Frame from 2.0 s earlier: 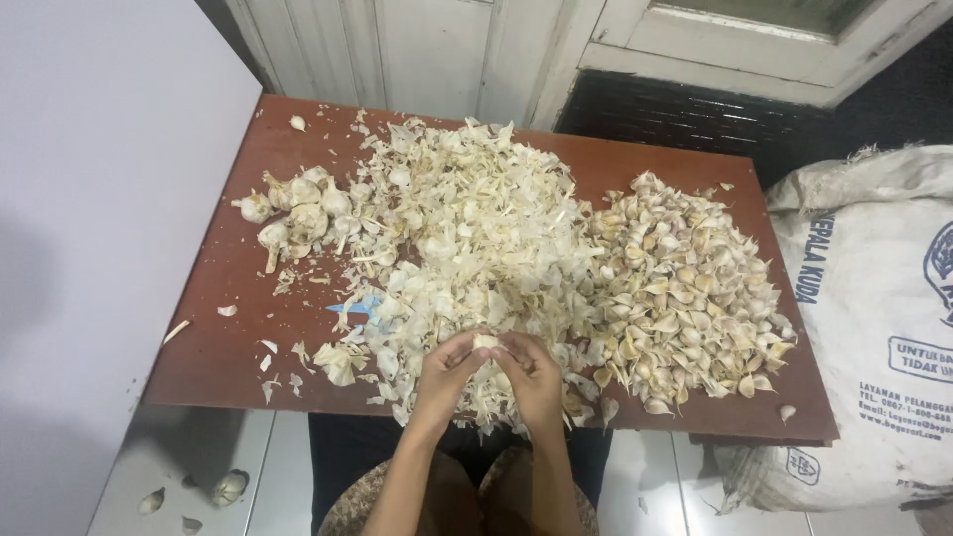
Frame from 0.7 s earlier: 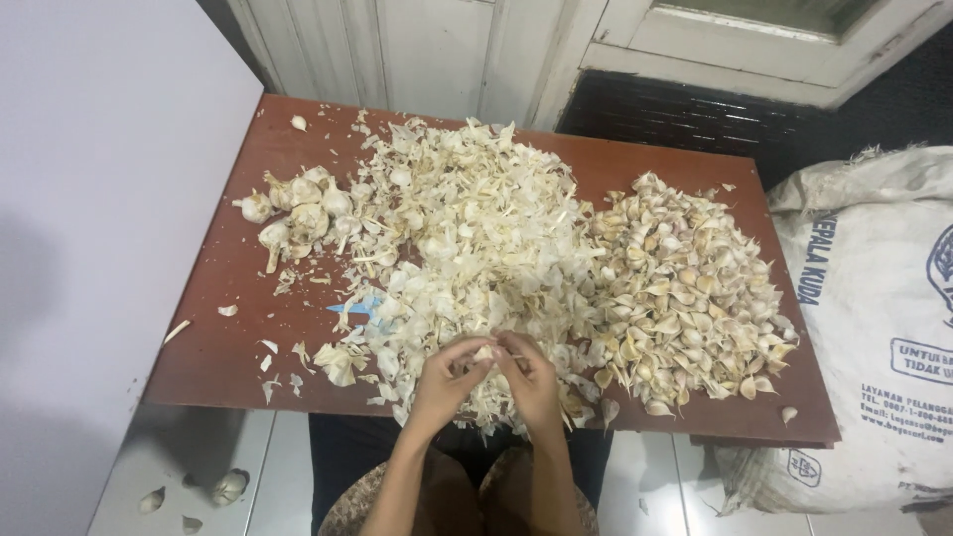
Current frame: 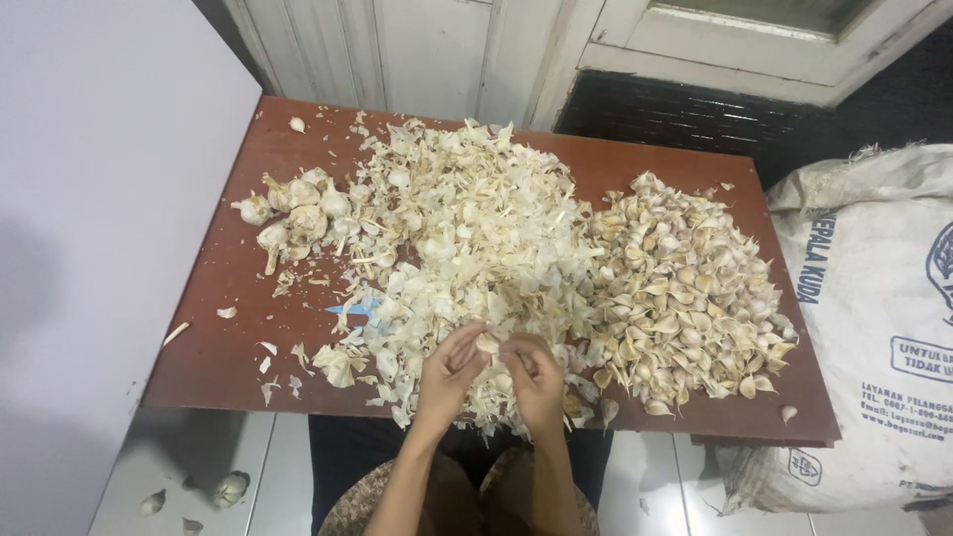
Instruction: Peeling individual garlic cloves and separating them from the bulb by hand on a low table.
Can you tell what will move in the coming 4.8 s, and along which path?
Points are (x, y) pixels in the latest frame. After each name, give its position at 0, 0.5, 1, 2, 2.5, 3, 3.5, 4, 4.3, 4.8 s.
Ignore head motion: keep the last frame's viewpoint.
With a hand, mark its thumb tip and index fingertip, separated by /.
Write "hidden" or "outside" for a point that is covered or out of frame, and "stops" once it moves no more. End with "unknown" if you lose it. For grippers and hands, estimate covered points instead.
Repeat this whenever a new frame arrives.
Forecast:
garlic clove pair: (487, 344) (486, 345) (488, 353) (492, 364) (497, 364) (505, 353) (503, 350) (500, 348) (491, 351) (545, 354)
left hand: (494, 354)/(485, 323) (480, 350)/(480, 325) (487, 352)/(486, 332) (491, 357)/(493, 340) (484, 353)/(493, 346) (501, 363)/(496, 329) (500, 367)/(499, 332) (477, 350)/(482, 325) (473, 354)/(481, 323) (531, 353)/(537, 325)
right hand: (504, 351)/(500, 348) (535, 339)/(539, 340) (504, 349)/(495, 336) (504, 348)/(489, 345) (516, 349)/(502, 347) (532, 346)/(514, 335) (514, 359)/(514, 333) (540, 344)/(528, 324) (530, 352)/(518, 320) (568, 368)/(571, 329)

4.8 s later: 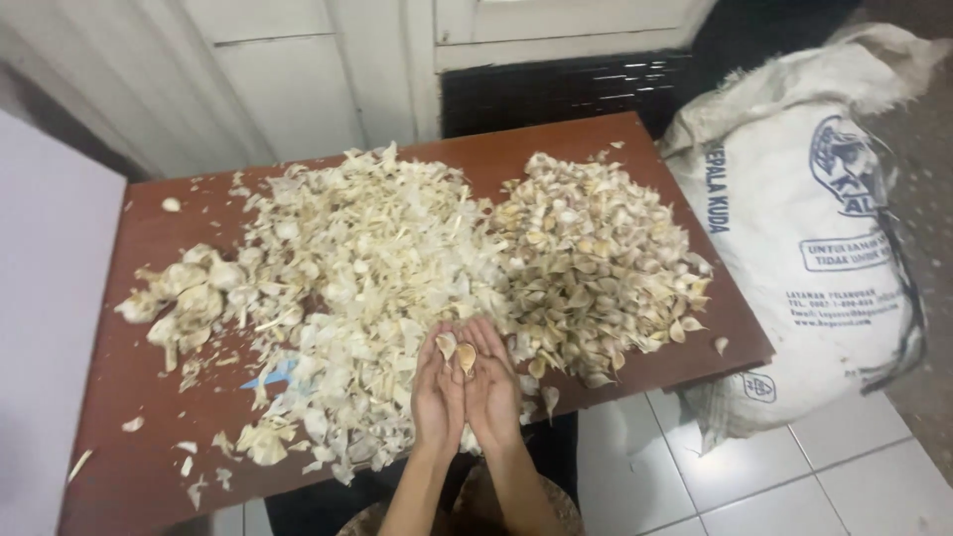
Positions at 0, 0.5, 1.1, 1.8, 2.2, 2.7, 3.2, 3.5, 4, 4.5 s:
garlic clove pair: (456, 351) (590, 242) hidden hidden hidden hidden hidden hidden hidden hidden
garlic bulb with stem: (167, 332) (167, 332) (167, 332) (167, 332) (167, 332) (84, 312) (172, 281) (376, 275) (424, 302) (418, 314)
left hand: (437, 355)/(441, 326) (586, 256)/(578, 224) (588, 234)/(579, 213) (288, 266)/(275, 241) (232, 289)/(208, 267) (218, 307)/(194, 288) (314, 290)/(298, 272) (433, 305)/(419, 284) (460, 331)/(443, 298) (459, 328)/(447, 307)
right hand: (480, 358)/(478, 320) (611, 252)/(623, 224) (593, 236)/(613, 204) (311, 251)/(306, 223) (258, 294)/(242, 262) (238, 323)/(212, 281) (341, 308)/(334, 268) (441, 306)/(437, 276) (464, 313)/(451, 310) (466, 310)/(452, 314)

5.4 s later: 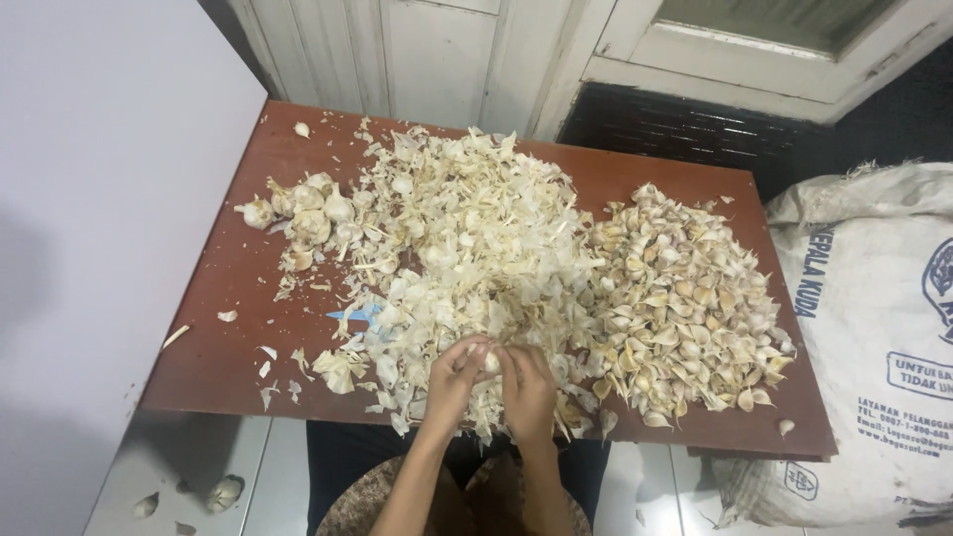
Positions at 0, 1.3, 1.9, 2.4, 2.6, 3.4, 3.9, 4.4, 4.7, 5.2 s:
garlic bulb with stem: (490, 360) (487, 356) (474, 338) (476, 344) (476, 342) (476, 338) (481, 343) (474, 346) stops
left hand: (486, 350)/(494, 338) (479, 348)/(491, 327) (487, 352)/(467, 335) (490, 359)/(475, 326) (483, 354)/(470, 324) (462, 344)/(468, 330) (490, 348)/(486, 322) (456, 341)/(476, 337) (459, 342)/(456, 331) (474, 345)/(475, 326)
right hand: (500, 354)/(500, 348) (516, 359)/(510, 349) (489, 359)/(511, 324) (493, 350)/(493, 342) (494, 341)/(493, 337) (529, 328)/(523, 340) (490, 340)/(505, 331) (525, 336)/(526, 351) (499, 338)/(520, 309) (490, 347)/(481, 349)

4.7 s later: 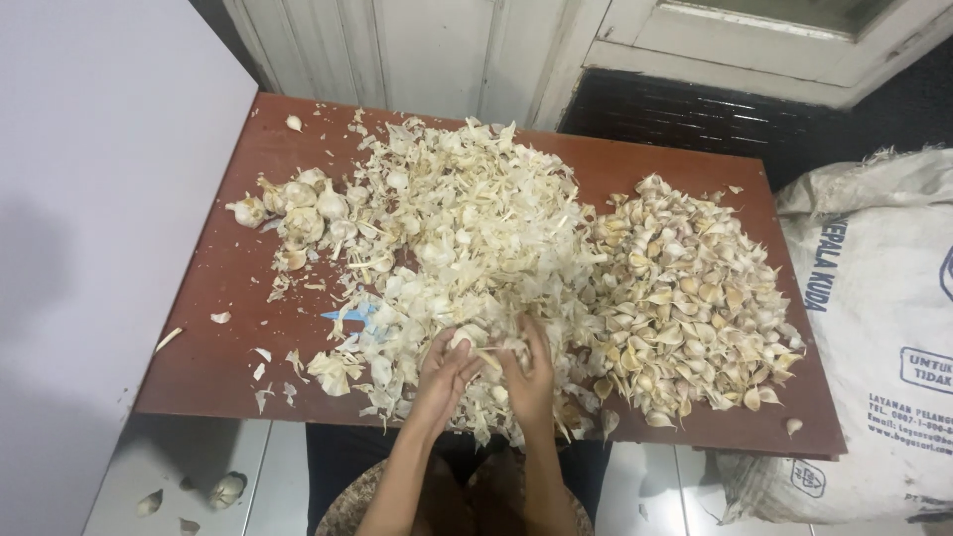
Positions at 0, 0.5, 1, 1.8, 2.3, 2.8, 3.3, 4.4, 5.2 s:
garlic bulb with stem: (469, 341) (470, 345) (487, 352) (499, 365) (492, 366) (487, 354) (489, 353) (480, 350) (476, 358)
left hand: (460, 342)/(457, 331) (475, 346)/(476, 327) (486, 354)/(489, 329) (476, 380)/(495, 343) (469, 374)/(487, 345) (443, 361)/(440, 336) (479, 362)/(481, 333) (468, 348)/(468, 332) (460, 345)/(473, 345)
right hand: (501, 340)/(522, 309) (491, 349)/(483, 351) (512, 343)/(496, 343) (540, 340)/(523, 340) (528, 349)/(521, 363) (543, 328)/(532, 326) (506, 337)/(518, 311) (506, 349)/(496, 345) (497, 351)/(486, 346)

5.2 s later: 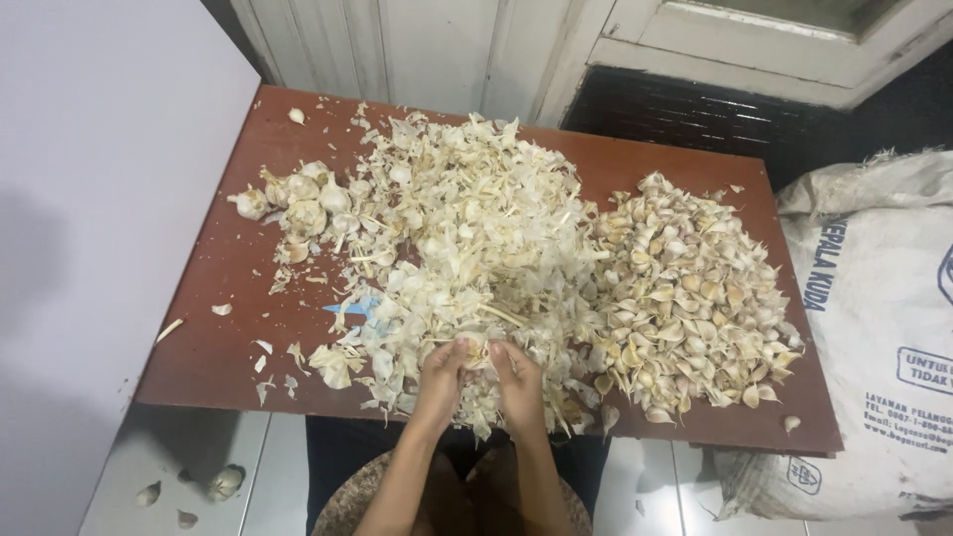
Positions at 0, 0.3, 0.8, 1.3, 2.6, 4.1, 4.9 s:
left hand: (461, 341)/(474, 342) (458, 342)/(470, 344) (459, 349)/(463, 353) (466, 352)/(473, 348) (491, 349)/(471, 345) (459, 343)/(467, 334) (481, 353)/(491, 346)
right hand: (498, 347)/(487, 343) (500, 347)/(490, 343) (503, 345)/(489, 342) (508, 348)/(495, 345) (500, 355)/(504, 332) (539, 344)/(526, 343) (503, 364)/(500, 352)

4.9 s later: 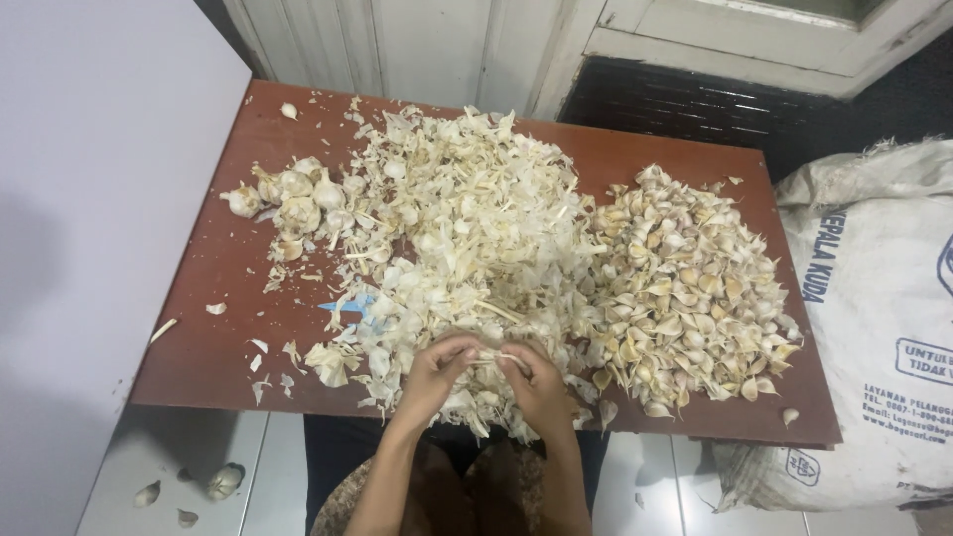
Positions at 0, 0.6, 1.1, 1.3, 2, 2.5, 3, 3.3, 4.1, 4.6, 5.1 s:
left hand: (476, 349)/(486, 342) (478, 355)/(488, 351) (493, 355)/(478, 323) (495, 352)/(484, 329) (463, 344)/(473, 346) (458, 343)/(470, 338) (453, 328)/(460, 322) (479, 344)/(484, 332) (482, 351)/(482, 339) (482, 352)/(482, 344) (482, 356)/(481, 347)
right hand: (499, 359)/(496, 347) (518, 352)/(508, 345) (510, 349)/(508, 343) (507, 349)/(506, 341) (506, 360)/(501, 351) (506, 366)/(497, 354) (528, 333)/(530, 317) (490, 346)/(487, 329) (485, 350)/(480, 340) stops

